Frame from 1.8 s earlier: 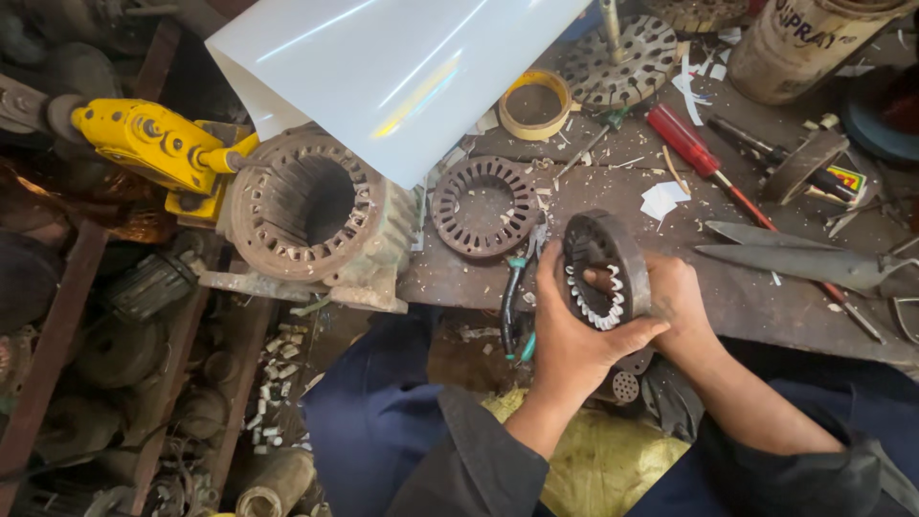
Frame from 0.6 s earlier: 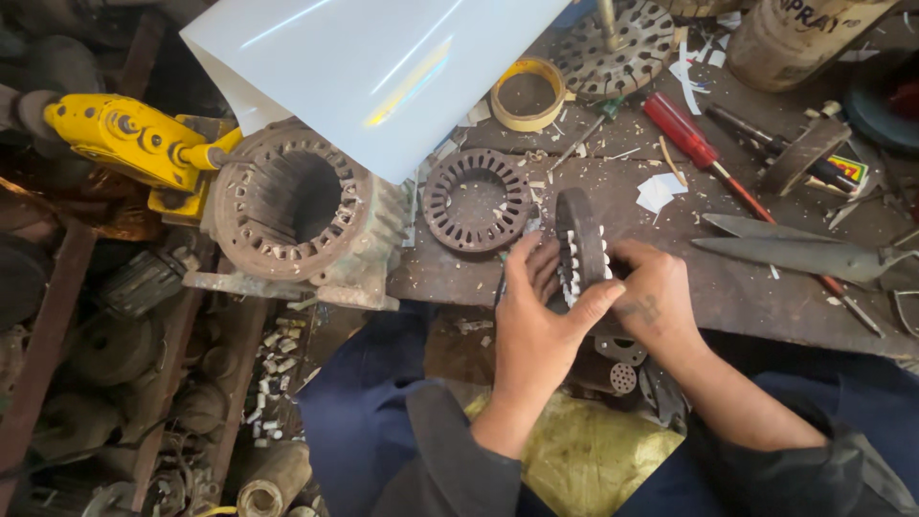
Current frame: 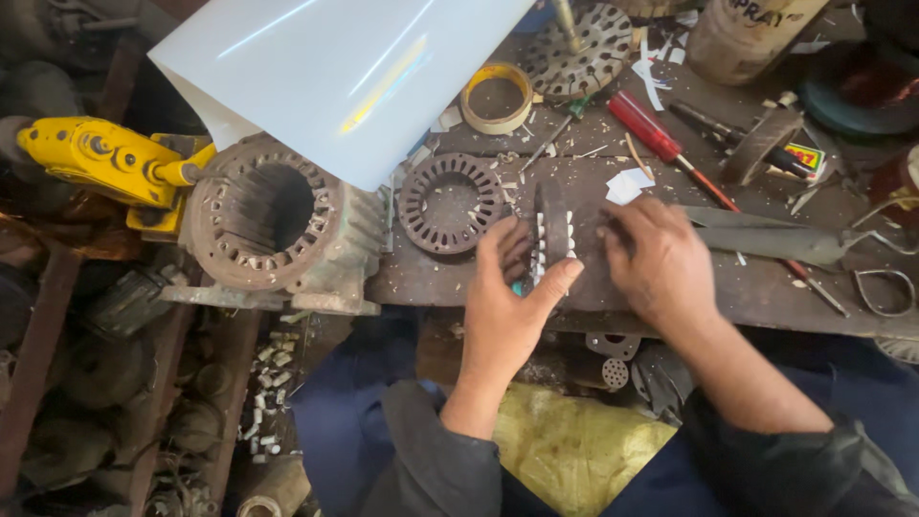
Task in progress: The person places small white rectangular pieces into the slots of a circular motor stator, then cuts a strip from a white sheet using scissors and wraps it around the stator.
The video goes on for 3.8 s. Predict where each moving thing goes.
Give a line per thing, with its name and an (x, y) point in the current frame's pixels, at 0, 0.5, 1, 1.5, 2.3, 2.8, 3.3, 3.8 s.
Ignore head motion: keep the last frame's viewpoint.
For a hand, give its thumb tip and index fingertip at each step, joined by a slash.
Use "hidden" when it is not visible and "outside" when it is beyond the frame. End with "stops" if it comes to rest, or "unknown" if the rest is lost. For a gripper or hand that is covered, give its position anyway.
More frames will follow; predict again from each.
stator ring with white slot inserts: (553, 234) (531, 225) (558, 215) (565, 222) (557, 225) stops
small white insulation piece: hidden (637, 223) (623, 261) (641, 265) (680, 275) (677, 278) (697, 279) (690, 288)
left hand: (573, 269)/(516, 221) (517, 218)/(508, 190) (572, 221)/(545, 185) (599, 222)/(544, 173) (674, 277)/(661, 252) (662, 273)/(659, 269) (691, 281)/(686, 257) (680, 274)/(678, 271)
right hand: (603, 239)/(610, 216) (612, 283)/(611, 243) (615, 319)/(613, 276) (669, 316)/(653, 282) (687, 287)/(684, 264) (696, 294)/(692, 263) (722, 278)/(718, 261) (710, 283)/(717, 276)

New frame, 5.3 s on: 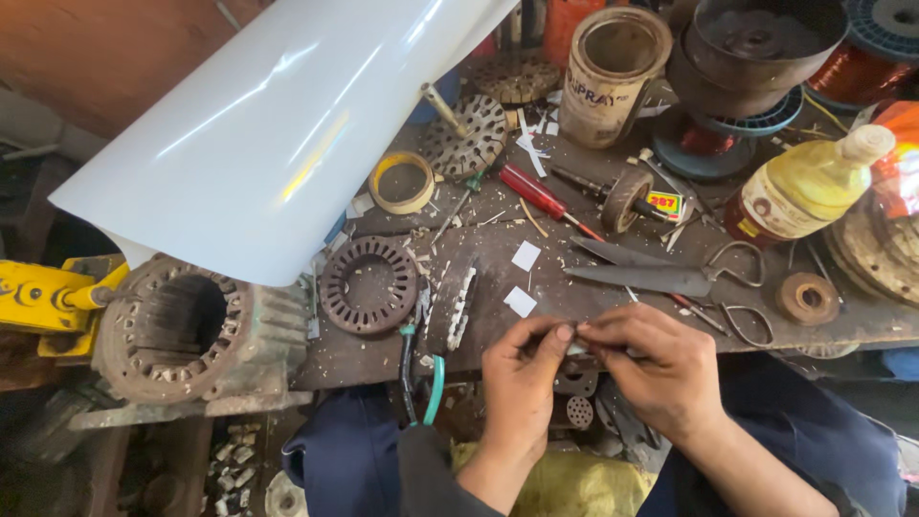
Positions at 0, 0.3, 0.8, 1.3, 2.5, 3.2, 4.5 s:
large metal scissors: (668, 279) (668, 279) (668, 279) (668, 279) (723, 280) (717, 308) (716, 313)
small white insulation piece: (577, 343) (573, 337) (579, 331) (564, 337) (571, 314) (568, 310) (578, 315)
left hand: (567, 331)/(571, 324) (560, 334)/(561, 330) (571, 338)/(570, 318) (559, 337)/(560, 332) (591, 371)/(578, 323) (581, 364)/(578, 317) (574, 324)/(576, 302)
right hand: (596, 344)/(588, 327) (586, 349)/(582, 324) (597, 330)/(592, 317) (585, 343)/(587, 329) (650, 329)/(628, 301) (611, 315)/(622, 303) (614, 315)/(625, 313)

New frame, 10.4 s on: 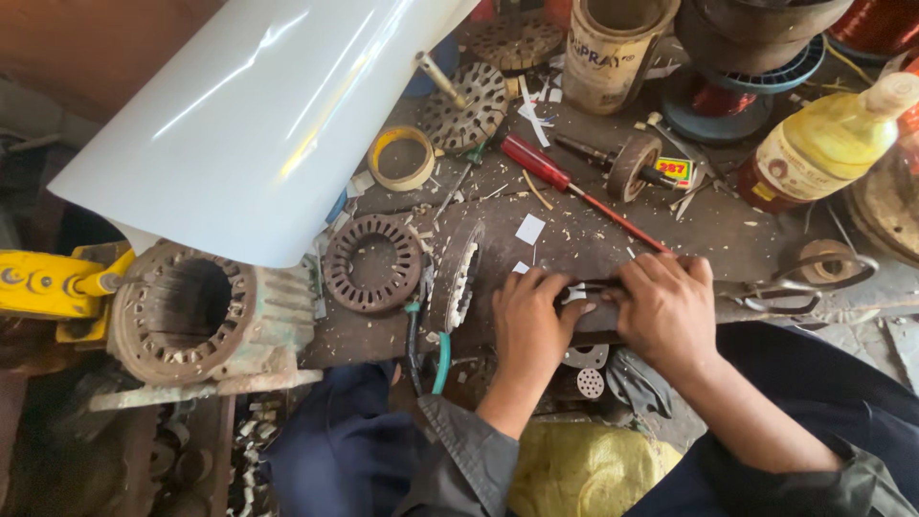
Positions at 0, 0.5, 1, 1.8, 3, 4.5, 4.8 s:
large metal scissors: (721, 289) (749, 287) (747, 294) (719, 284) (770, 292) (720, 296) (708, 296)
left hand: (590, 306)/(571, 282) (575, 282)/(573, 258) (562, 285)/(550, 274) (599, 337)/(572, 290) (577, 298)/(575, 278) (584, 297)/(558, 272) (578, 301)/(550, 277)
right hand: (621, 292)/(624, 283) (631, 277)/(647, 273) (644, 286)/(638, 270) (613, 287)/(618, 278) (639, 278)/(653, 267) (611, 294)/(616, 283) (607, 299)/(609, 290)

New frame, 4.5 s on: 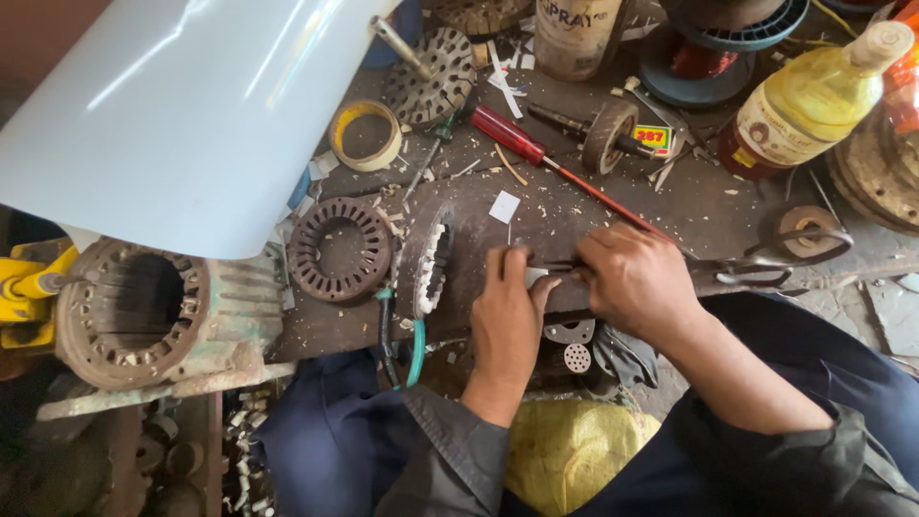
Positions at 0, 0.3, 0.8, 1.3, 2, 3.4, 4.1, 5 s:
large metal scissors: (695, 269) (686, 267) (696, 287) (682, 288) (683, 291) (683, 292) (683, 295) (687, 306)
left hand: (557, 275)/(530, 250) (551, 279)/(522, 256) (566, 340)/(542, 289) (562, 337)/(538, 292) (553, 331)/(535, 287) (555, 336)/(535, 289) (517, 297)/(529, 271) (531, 304)/(528, 269)
right hand: (585, 271)/(589, 259) (581, 275)/(583, 267) (586, 289)/(584, 277) (571, 288)/(568, 272) (570, 281)/(572, 278) (565, 281)/(570, 275) (569, 291)/(568, 279) (582, 300)/(574, 292)

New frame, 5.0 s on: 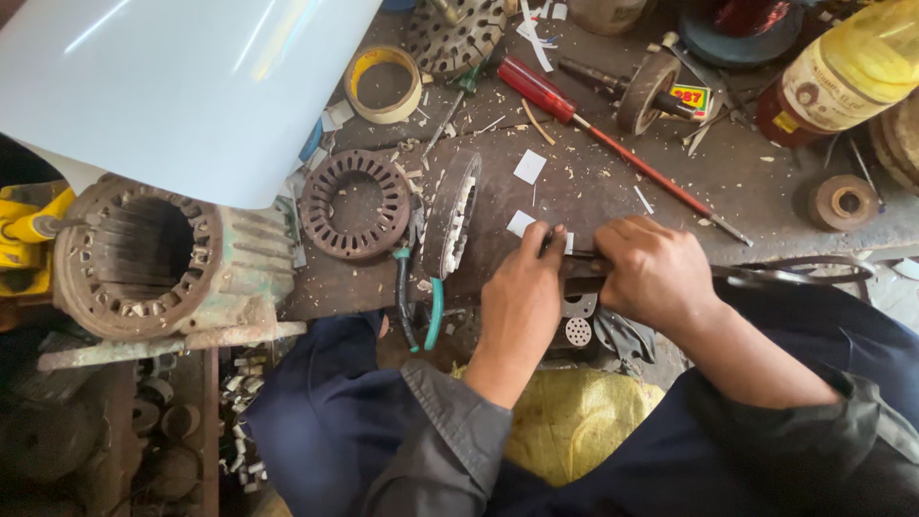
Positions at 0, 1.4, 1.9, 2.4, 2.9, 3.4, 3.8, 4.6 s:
stator ring with white slot inserts: (451, 215) (451, 215) (451, 215) (451, 215) (429, 198) (432, 218) (441, 218) (458, 215)
large metal scissors: (721, 271) (688, 182) stops
small white insulation piece: (566, 243) (570, 243) (566, 249) (564, 228) (479, 188) hidden hidden hidden
left hand: (562, 264)/(561, 228) (550, 252)/(564, 241) (550, 246)/(550, 239) (450, 217)/(395, 177) (411, 150)/(418, 128) (424, 194)/(410, 150) (441, 201)/(422, 153) (471, 198)/(449, 150)
right hand: (617, 260)/(610, 252) (591, 252)/(580, 221) (579, 274)/(571, 226) (580, 244)/(574, 211) (489, 201)/(485, 178) (476, 232)/(465, 211) (482, 225)/(479, 197) (503, 251)/(490, 224)

